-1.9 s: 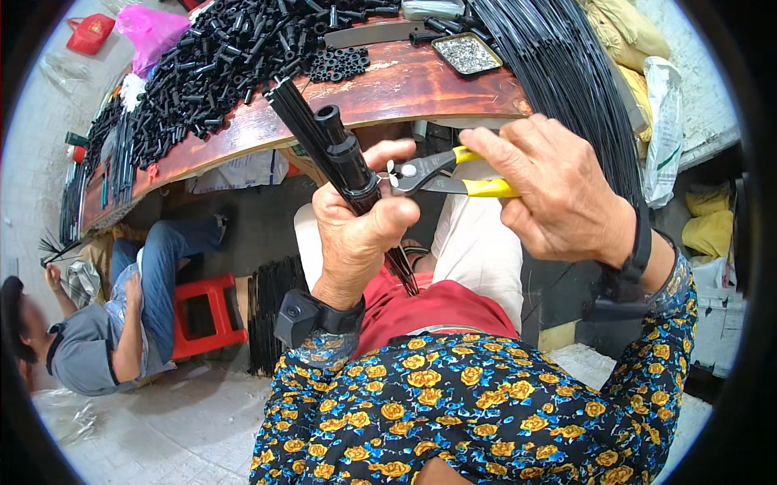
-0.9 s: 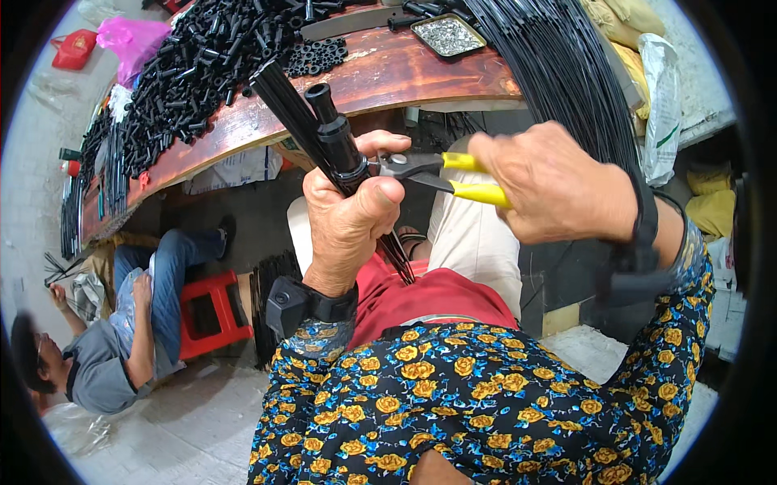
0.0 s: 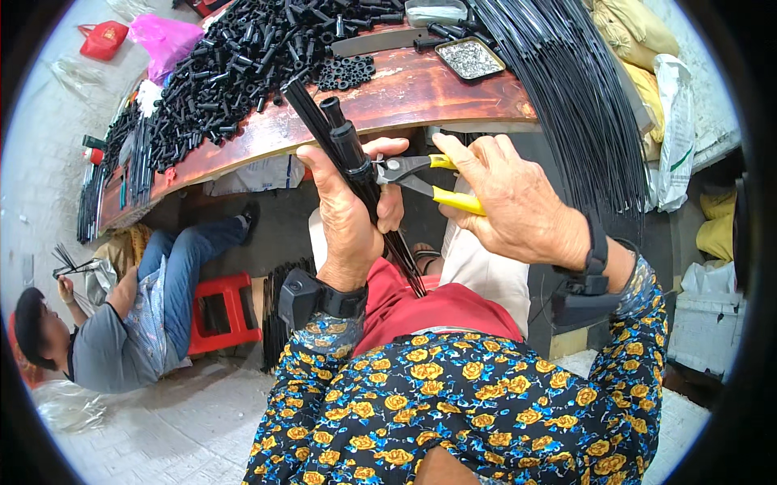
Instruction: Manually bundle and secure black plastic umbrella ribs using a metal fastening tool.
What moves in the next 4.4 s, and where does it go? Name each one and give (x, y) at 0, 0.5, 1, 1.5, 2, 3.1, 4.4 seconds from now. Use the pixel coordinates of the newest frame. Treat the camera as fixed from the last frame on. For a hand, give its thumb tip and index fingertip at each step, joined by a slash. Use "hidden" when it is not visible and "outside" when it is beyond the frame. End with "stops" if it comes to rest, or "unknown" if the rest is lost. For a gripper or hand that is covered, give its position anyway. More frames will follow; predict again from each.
bundle of black umbrella ribs: (367, 196) (361, 189) (355, 186) (341, 182) (355, 172) (360, 178) (363, 182)
yellow-handled pliers: (437, 178) (429, 177) (424, 169) (444, 83) (448, 42) (499, 60) (431, 96)
left hand: (293, 155)/(404, 147) (291, 154)/(396, 141) (283, 155)/(383, 135) (280, 153)/(363, 128) (298, 141)/(381, 125) (300, 140)/(380, 123) (299, 140)/(374, 127)
right hand: (457, 215)/(444, 143) (443, 205)/(443, 134) (452, 186)/(454, 160) (452, 121)/(463, 108) (470, 59)/(474, 57) (457, 98)/(447, 74) (378, 139)/(380, 120)

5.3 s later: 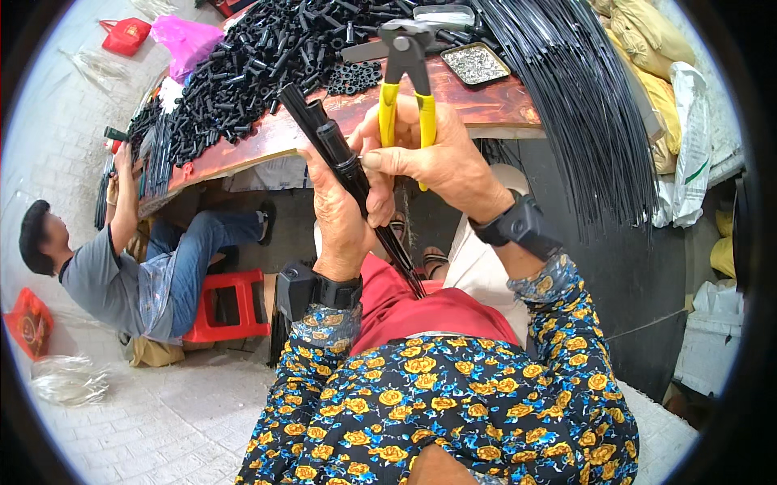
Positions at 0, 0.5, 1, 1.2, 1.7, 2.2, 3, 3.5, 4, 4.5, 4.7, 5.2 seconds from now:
bundle of black umbrella ribs: (358, 188) (345, 193) (336, 194) (339, 193) (340, 190) (333, 195) (331, 198) (328, 208) (284, 222) (288, 231) (387, 252) (416, 178)
yellow-handled pliers: (407, 97) (404, 169) (398, 169) (397, 168) (397, 159) (395, 175) (385, 156) (420, 93) (433, 104) stops
left hand: (293, 149)/(375, 129) (282, 158)/(376, 143) (278, 160)/(371, 143) (280, 161)/(371, 143) (274, 160)/(374, 141) (273, 164)/(360, 142) (267, 164)/(348, 133) (309, 163)/(328, 139) (228, 138)/(238, 120) (114, 239)/(112, 210) (230, 201)/(246, 185) (367, 205)/(382, 220)
right hand: (371, 153)/(367, 143) (443, 175)/(445, 158) (440, 174)/(437, 154) (438, 179)/(428, 150) (447, 162)/(434, 126) (427, 183)/(424, 159) (421, 160)/(424, 149) (427, 112)/(439, 95) (415, 306)/(416, 301) (398, 287)/(391, 271) (363, 276)/(347, 223) (401, 231)/(413, 229)

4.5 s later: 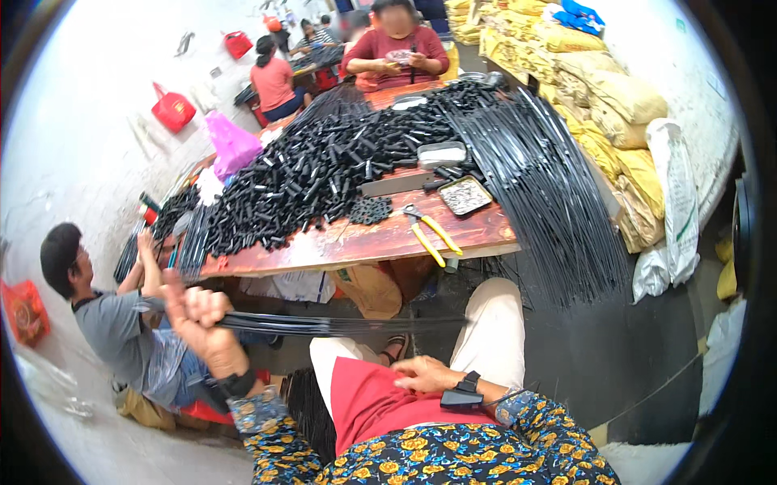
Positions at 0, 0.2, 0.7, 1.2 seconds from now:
bundle of black umbrella ribs: (310, 325) (389, 349) (413, 290) (371, 303)
left hand: (161, 291)/(168, 267) (264, 294)/(280, 284) (374, 310)/(386, 324) (360, 236)/(363, 212)
right hand: (399, 385)/(393, 373) (367, 361)/(358, 321) (400, 331)/(411, 332) (390, 347)/(413, 342)

